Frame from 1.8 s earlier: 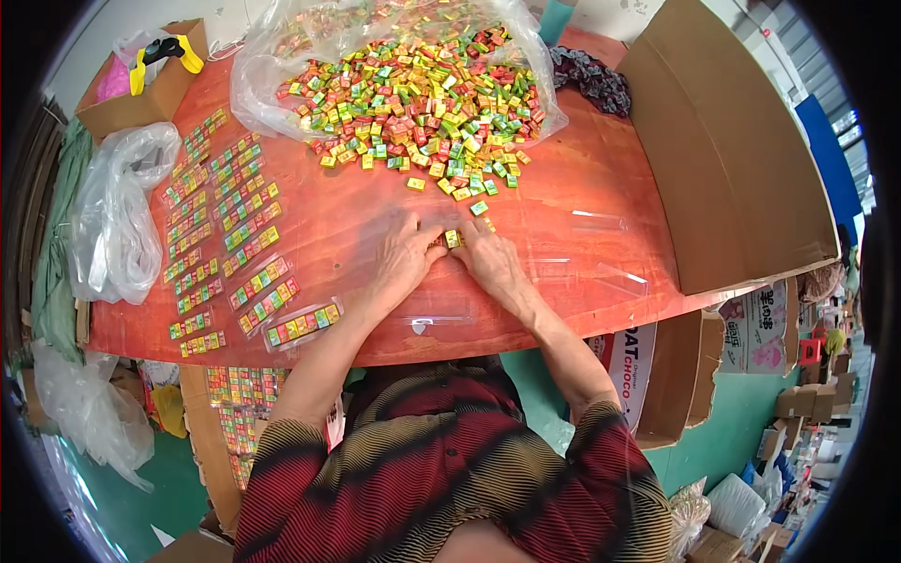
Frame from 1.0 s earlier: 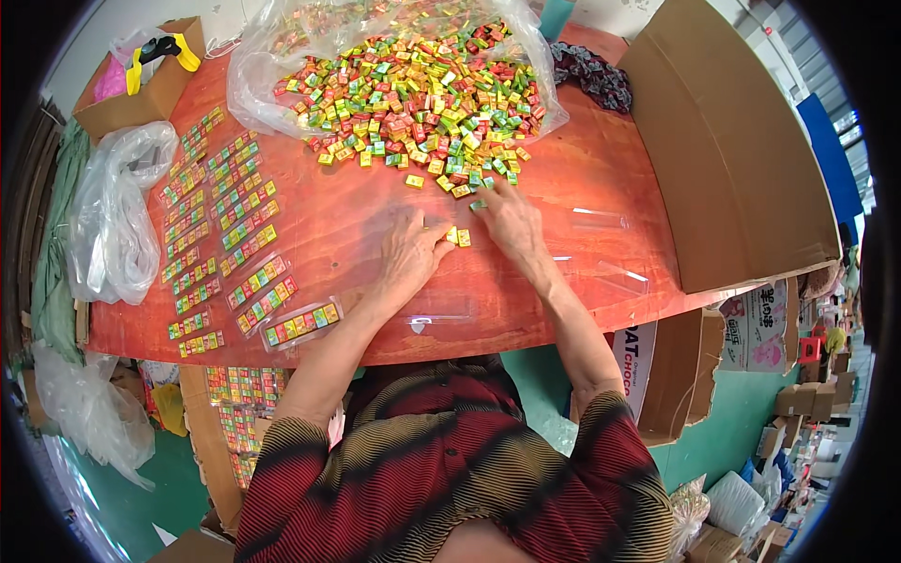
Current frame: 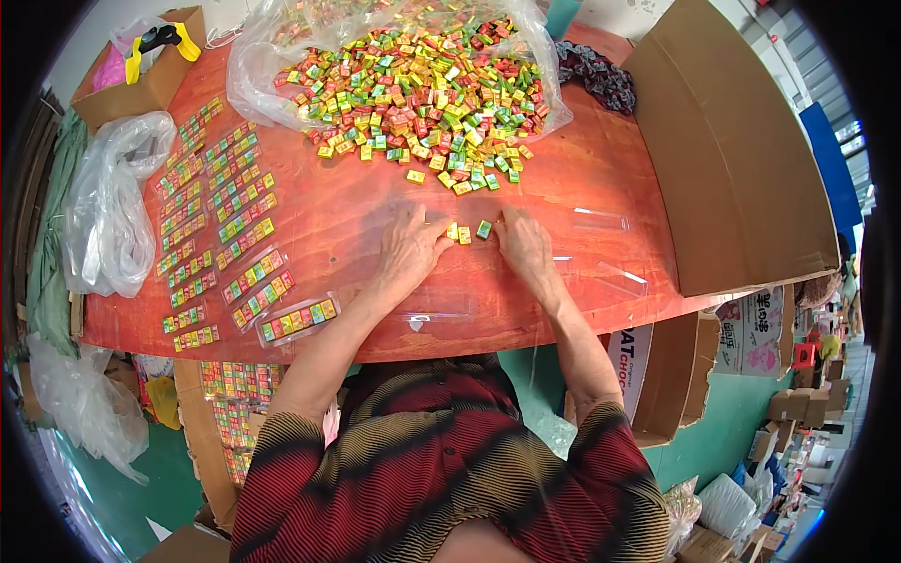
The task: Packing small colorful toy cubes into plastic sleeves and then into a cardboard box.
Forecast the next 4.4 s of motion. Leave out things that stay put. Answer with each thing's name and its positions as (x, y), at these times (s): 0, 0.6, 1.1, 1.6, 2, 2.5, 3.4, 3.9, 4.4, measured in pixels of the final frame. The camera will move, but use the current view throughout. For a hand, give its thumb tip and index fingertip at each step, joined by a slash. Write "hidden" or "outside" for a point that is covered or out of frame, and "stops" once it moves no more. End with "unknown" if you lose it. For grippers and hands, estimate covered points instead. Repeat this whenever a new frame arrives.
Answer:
row of colorful toy cubes: (450, 232) (455, 232) (451, 230) (451, 231) (435, 291) (421, 306) stops
clear plastic sleeve: (436, 303) (436, 303) (436, 303) (436, 303) (436, 303) (421, 309) stops
left hand: (450, 246)/(453, 222) (448, 248)/(449, 218) (426, 243)/(437, 217) (449, 242)/(448, 221) (434, 302)/(434, 280) (429, 349)/(414, 302) (430, 349)/(409, 298) (424, 341)/(397, 294) (438, 240)/(430, 208)
right hand: (499, 229)/(508, 226) (476, 249)/(480, 220) (480, 244)/(465, 218) (463, 242)/(463, 220) (452, 297)/(446, 274) (439, 365)/(456, 309) (431, 352)/(449, 291) (492, 297)/(494, 265) (484, 222)/(485, 199)

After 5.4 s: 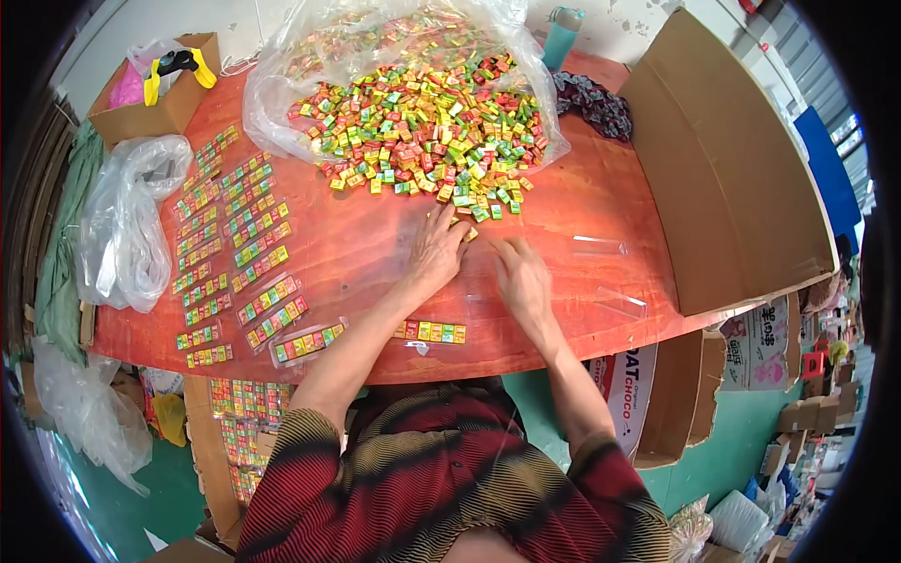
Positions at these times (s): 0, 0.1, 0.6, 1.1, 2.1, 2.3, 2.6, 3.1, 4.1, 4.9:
left hand: (467, 247)/(470, 230) (461, 248)/(466, 233) (408, 192)/(393, 160) (430, 207)/(433, 189) (439, 251)/(439, 225) (458, 258)/(455, 225) (454, 252)/(462, 228) (464, 257)/(462, 231) (425, 265)/(422, 236) (426, 252)/(421, 241)
right hand: (497, 262)/(495, 243) (482, 240)/(477, 225) (458, 177)/(448, 152) (448, 200)/(444, 181) (470, 239)/(464, 220) (479, 234)/(474, 220) (475, 252)/(470, 238) (507, 217)/(509, 213) (458, 248)/(453, 230) (447, 271)/(447, 254)

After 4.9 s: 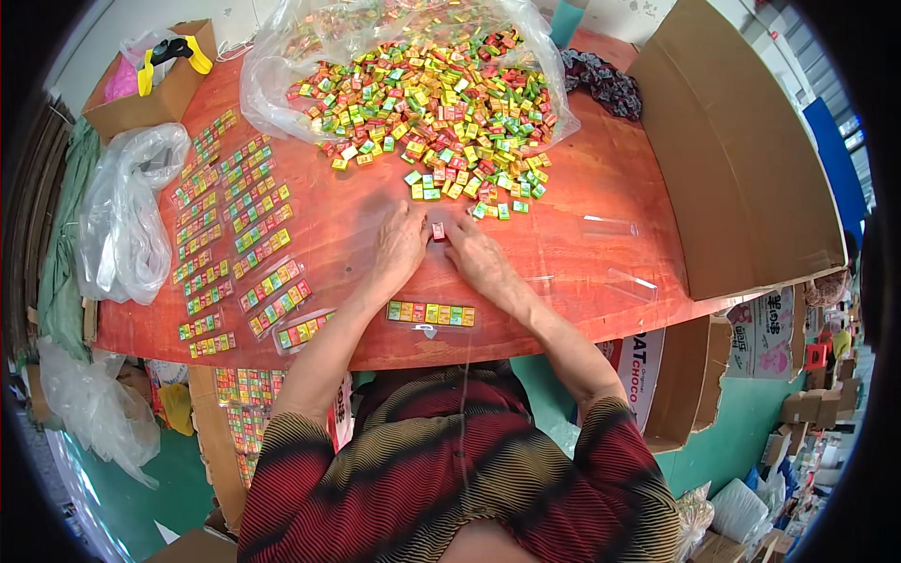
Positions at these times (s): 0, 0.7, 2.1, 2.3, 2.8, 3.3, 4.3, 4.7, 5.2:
row of colorful toy cubes: (435, 231) (444, 232) (463, 234) (463, 235) (450, 237) (450, 238) (509, 284) (504, 288) (492, 283)
clear plastic sleeve: (539, 287) (539, 287) (539, 287) (539, 287) (539, 287) (539, 287) (539, 287) (523, 293) (517, 288)
left hand: (430, 233)/(425, 221) (452, 248)/(447, 219) (460, 252)/(461, 223) (457, 254)/(455, 216) (443, 252)/(443, 222) (445, 254)/(444, 221) (498, 287)/(493, 271) (488, 308)/(487, 279) (472, 283)/(482, 257)
right hand: (452, 251)/(451, 234) (484, 222)/(485, 205) (496, 248)/(497, 233) (493, 249)/(496, 222) (468, 252)/(460, 227) (485, 213)/(496, 205) (527, 287)/(521, 266) (528, 313)/(529, 287) (521, 301)/(515, 279)

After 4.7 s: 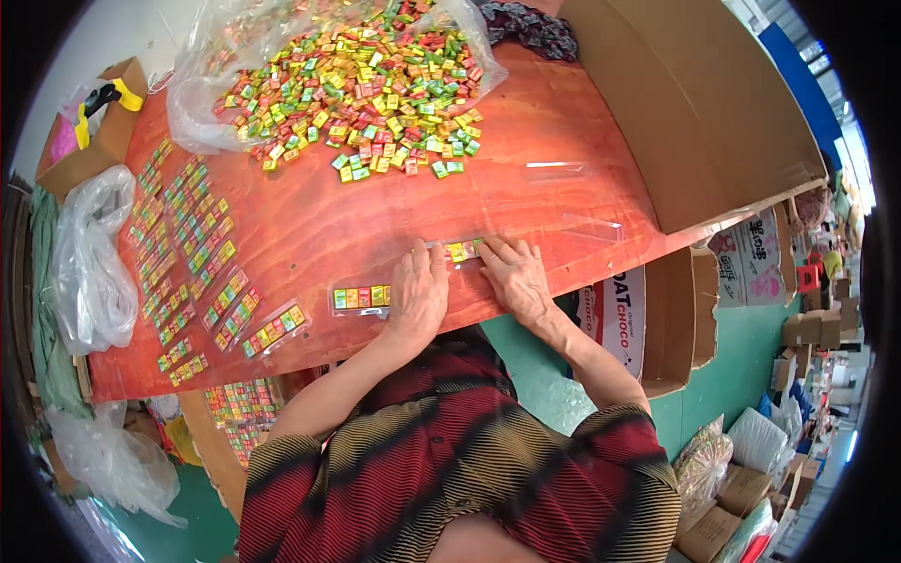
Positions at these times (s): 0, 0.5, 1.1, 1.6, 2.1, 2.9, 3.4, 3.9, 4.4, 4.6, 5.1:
row of colorful toy cubes: (380, 296) (380, 296) (380, 296) (380, 296) (380, 296) (380, 296) (380, 296) (380, 296) (365, 282) (350, 265) (301, 246)
clear plastic sleeve: (380, 297) (380, 297) (380, 297) (380, 297) (380, 297) (380, 297) (380, 297) (380, 297) (365, 282) (350, 265) (301, 246)
row of colorful toy cubes: (459, 252) (446, 249) (459, 246) (460, 243) (465, 245) (462, 246) (463, 245) (463, 248) (453, 247) (452, 227) (315, 209)
clear plastic sleeve: (466, 253) (448, 249) (457, 246) (462, 243) (467, 245) (464, 245) (465, 245) (464, 247) (453, 246) (454, 227) (316, 209)
left hand: (446, 275)/(440, 246) (424, 253)/(429, 225) (405, 253)/(410, 231) (400, 263)/(399, 243) (404, 272)/(404, 252) (409, 274)/(408, 253) (409, 275)/(409, 256) (411, 279)/(410, 256) (438, 287)/(432, 246) (425, 267)/(420, 226) (342, 224)/(327, 195)
right hand: (490, 274)/(485, 246) (478, 263)/(467, 241) (428, 262)/(430, 248) (445, 255)/(454, 236) (494, 226)/(495, 213) (466, 230)/(464, 219) (448, 244)/(457, 239) (460, 244)/(461, 230) (470, 270)/(459, 233) (479, 247)/(469, 224) (344, 212)/(330, 198)

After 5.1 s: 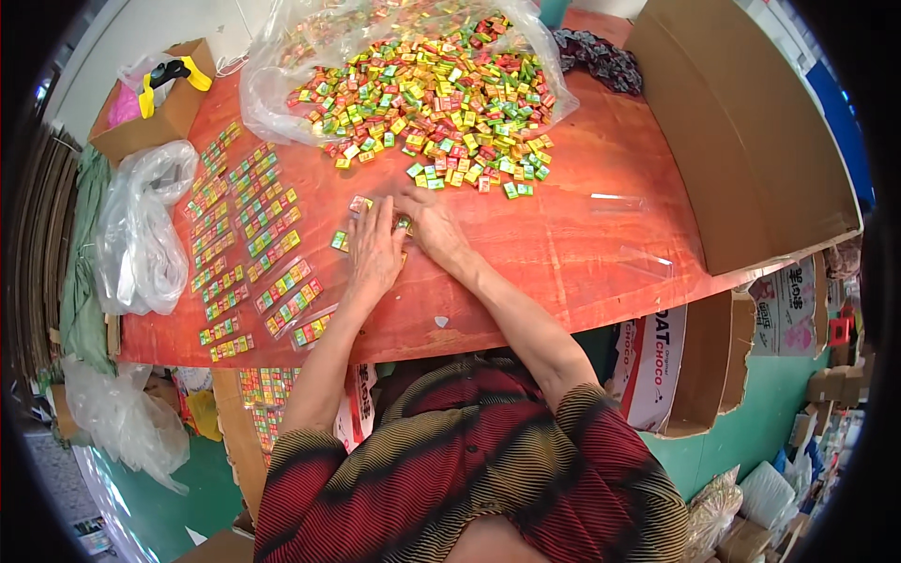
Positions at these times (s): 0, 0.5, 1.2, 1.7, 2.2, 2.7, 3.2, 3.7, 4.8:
row of colorful toy cubes: (366, 249) (341, 239) stops
clear plastic sleeve: (366, 249) (341, 239) stops
row of colorful toy cubes: (384, 215) (345, 209) stops
clear plastic sleeve: (384, 215) (345, 209) stops
clear plastic sleeve: (617, 204) (617, 204) (527, 246) (506, 276) (474, 282) stops
clear plastic sleeve: (645, 262) (645, 262) (645, 262) (640, 263) (586, 253) stops
row of colorful toy cubes: hidden hidden hidden hidden hidden hidden (446, 221) (443, 223) (429, 230)
left hand: (406, 233)/(394, 203) (376, 219)/(355, 200) (507, 278)/(512, 246) (486, 279)/(486, 272) (464, 301)/(457, 290) (456, 221)/(456, 194) (441, 236)/(445, 216) (441, 236)/(440, 218) (432, 244)/(430, 221)
right hand: (409, 222)/(397, 207) (533, 209)/(531, 187) (531, 261)/(526, 250) (608, 265)/(615, 242) (588, 267)/(590, 248) (485, 210)/(479, 193) (513, 213)/(508, 203) (465, 221)/(464, 206) (444, 236)/(428, 210)

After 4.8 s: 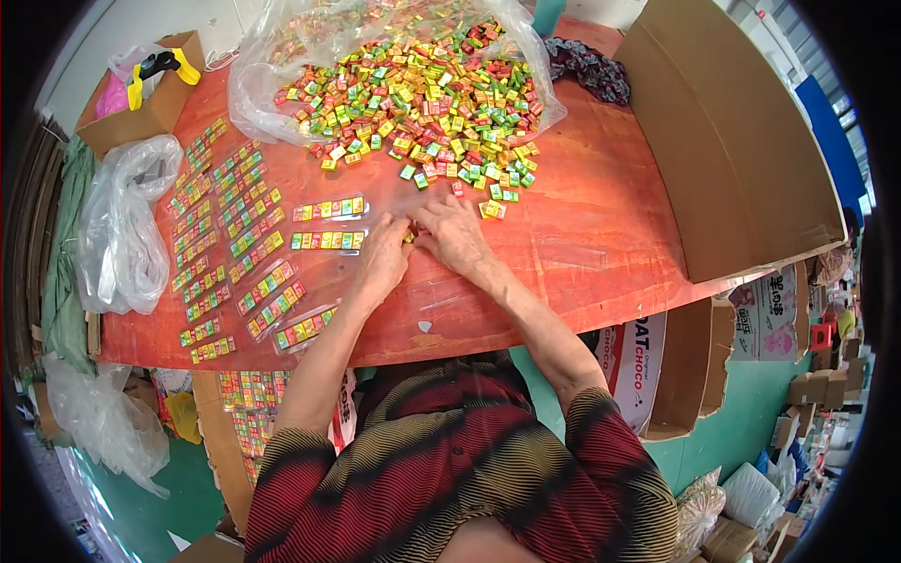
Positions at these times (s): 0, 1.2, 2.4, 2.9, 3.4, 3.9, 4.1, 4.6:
row of colorful toy cubes: (411, 234) (446, 225) (454, 230) (446, 234) (448, 234) (450, 235) (443, 233) (439, 232)
left hand: (414, 248)/(412, 225) (450, 244)/(449, 214) (456, 243)/(459, 223) (438, 248)/(437, 228) (440, 247)/(440, 226) (444, 250)/(446, 229) (438, 249)/(439, 229) (428, 252)/(429, 224)
right hand: (426, 240)/(411, 213) (462, 236)/(455, 214) (493, 242)/(489, 223) (469, 233)/(463, 214) (465, 202)/(451, 191) (499, 227)/(498, 211) (468, 234)/(462, 206) (460, 253)/(452, 220)

